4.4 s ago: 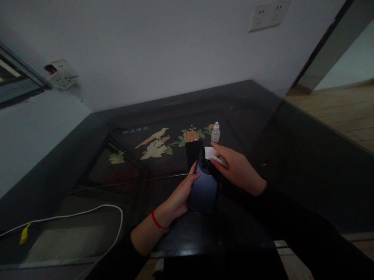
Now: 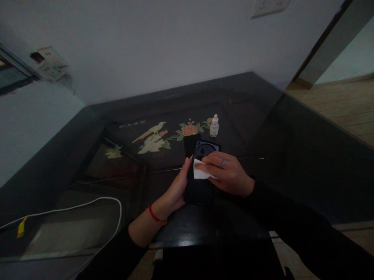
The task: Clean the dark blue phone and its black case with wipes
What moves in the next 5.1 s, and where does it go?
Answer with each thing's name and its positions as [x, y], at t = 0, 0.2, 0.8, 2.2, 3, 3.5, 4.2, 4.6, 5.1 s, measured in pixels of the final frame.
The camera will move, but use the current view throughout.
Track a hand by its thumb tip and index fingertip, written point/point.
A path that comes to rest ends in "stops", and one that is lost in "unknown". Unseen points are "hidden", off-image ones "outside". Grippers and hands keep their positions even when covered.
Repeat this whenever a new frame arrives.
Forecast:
dark phone case with round camera cutout: [203, 174] [203, 175] [200, 169] [195, 166] [201, 168] [197, 166] [193, 164] [193, 164] [190, 161]
white wipe: [201, 170] [205, 160] [195, 194] [196, 187] [194, 193] [194, 200] [200, 186] [204, 185] [203, 176]
left hand: [191, 158]/[205, 157] [191, 158]/[205, 155] [186, 154]/[201, 153] [182, 152]/[198, 150] [188, 155]/[205, 157] [183, 153]/[201, 152] [179, 152]/[194, 148] [179, 152]/[191, 145] [177, 150]/[187, 141]
right hand: [207, 169]/[197, 166] [209, 164]/[199, 162] [200, 188]/[191, 187] [201, 185]/[192, 185] [197, 190]/[190, 190] [196, 198]/[189, 198] [203, 182]/[196, 181] [206, 182]/[200, 186] [208, 175]/[200, 178]

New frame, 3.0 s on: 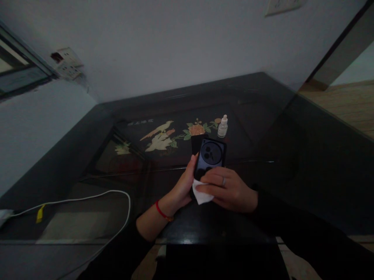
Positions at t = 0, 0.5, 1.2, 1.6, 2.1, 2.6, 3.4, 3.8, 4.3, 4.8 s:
dark phone case with round camera cutout: [209, 168] [205, 166] [201, 164] [201, 163] [198, 160] [197, 159] hidden hidden [198, 161] [198, 161]
white wipe: [202, 192] [201, 199] [208, 186] [212, 185] [211, 176] [203, 187] [201, 189] [211, 173] [210, 184] [211, 179]
left hand: [196, 155]/[213, 157] [192, 152]/[209, 152] [187, 151]/[202, 148] [188, 151]/[199, 144] [186, 149]/[195, 141] [181, 149]/[191, 141] unknown
right hand: [205, 189]/[198, 189] [204, 197]/[197, 196] [211, 182]/[204, 180] [214, 182]/[208, 186] [216, 175]/[208, 178] [207, 188]/[197, 191] [205, 189]/[197, 192] [216, 174]/[207, 176] [215, 183]/[208, 187] [215, 183]/[207, 186]

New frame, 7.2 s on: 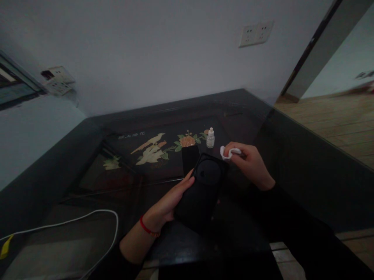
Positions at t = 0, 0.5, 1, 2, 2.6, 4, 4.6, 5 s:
dark phone case with round camera cutout: [202, 192] [200, 190] [193, 182] [191, 188] [193, 184] [202, 199] [201, 194] [196, 185]
white wipe: [228, 152] [225, 152] [227, 149] [222, 162] [209, 177] [206, 173] [205, 172] [197, 186]
left hand: [198, 178]/[203, 168] [196, 177]/[202, 168] [190, 173]/[196, 165] [190, 176]/[194, 162] [189, 169]/[195, 164] [194, 176]/[217, 187] [194, 175]/[214, 183] [179, 165]/[200, 165]
right hand: [227, 155]/[223, 159] [228, 154]/[220, 157] [224, 151]/[218, 150] [220, 169]/[209, 161] [213, 182]/[199, 176] [214, 167]/[200, 165] [211, 170]/[196, 167] [201, 183]/[188, 183]

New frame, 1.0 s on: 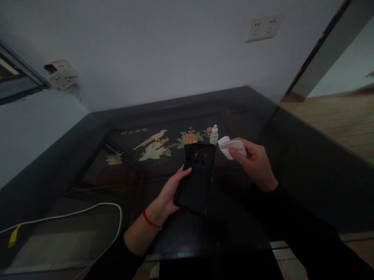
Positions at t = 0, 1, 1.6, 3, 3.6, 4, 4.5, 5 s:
dark phone case with round camera cutout: [196, 179] [194, 184] [195, 180] [205, 196] [204, 191] [198, 182] [202, 182] [202, 181]
white wipe: [231, 147] [227, 160] [213, 174] [209, 170] [209, 169] [200, 183] [198, 173] [198, 169]
left hand: [193, 169]/[199, 163] [193, 173]/[197, 159] [192, 166]/[198, 161] [196, 173]/[220, 184] [197, 172]/[216, 180] [182, 162]/[203, 162] [184, 164]/[198, 160] [186, 167]/[199, 164]
right hand: [228, 149]/[222, 148] [224, 167]/[214, 158] [216, 179]/[203, 173] [217, 165]/[204, 162] [215, 167]/[200, 164] [204, 180]/[191, 179] [203, 171]/[189, 167] [202, 172]/[190, 166]

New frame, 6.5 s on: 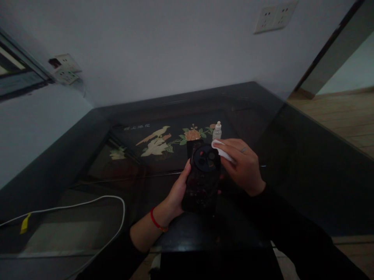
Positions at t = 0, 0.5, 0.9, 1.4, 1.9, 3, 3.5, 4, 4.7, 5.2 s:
dark phone case with round camera cutout: [202, 177] [195, 172] [193, 170] [197, 174] [202, 177] [202, 177] [200, 175] [197, 172] [190, 168] [189, 166]
white wipe: [221, 150] [217, 156] [213, 162] [201, 181] [196, 190] [192, 214] [192, 216] [199, 194] [201, 191] [203, 196]
left hand: [192, 162]/[205, 157] [180, 158]/[200, 155] [179, 158]/[195, 153] [184, 157]/[201, 157] [187, 161]/[207, 164] [187, 161]/[209, 160] [184, 159]/[209, 160] [182, 158]/[206, 158] [175, 154]/[200, 153] [172, 153]/[196, 150]
right hand: [222, 154]/[213, 146] [215, 163]/[205, 155] [214, 167]/[201, 160] [206, 178]/[191, 173] [199, 187]/[186, 185] [193, 205]/[186, 203] [195, 206]/[187, 204] [202, 191]/[192, 189] [204, 188]/[194, 185] [204, 198]/[193, 194]

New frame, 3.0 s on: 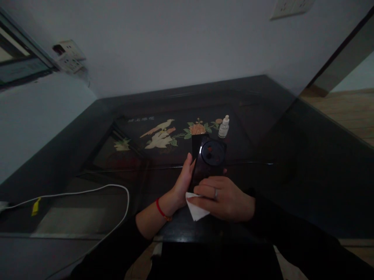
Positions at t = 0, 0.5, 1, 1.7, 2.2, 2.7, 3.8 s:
dark phone case with round camera cutout: [207, 172] [204, 169] [202, 166] [195, 162] [194, 160] [201, 165] [200, 173]
white wipe: [196, 207] [196, 210] [204, 188] [207, 185] [208, 191] [197, 210] [227, 154]
left hand: [192, 155]/[214, 154] [189, 152]/[215, 154] [187, 151]/[211, 152] [180, 148]/[205, 147] [177, 145]/[201, 144] [185, 151]/[210, 150] [192, 154]/[212, 156]
right hand: [198, 198]/[191, 196] [200, 199]/[192, 197] [207, 185]/[197, 183] [210, 183]/[199, 179] [209, 193]/[198, 188] [198, 205]/[189, 203] [221, 158]/[215, 157]

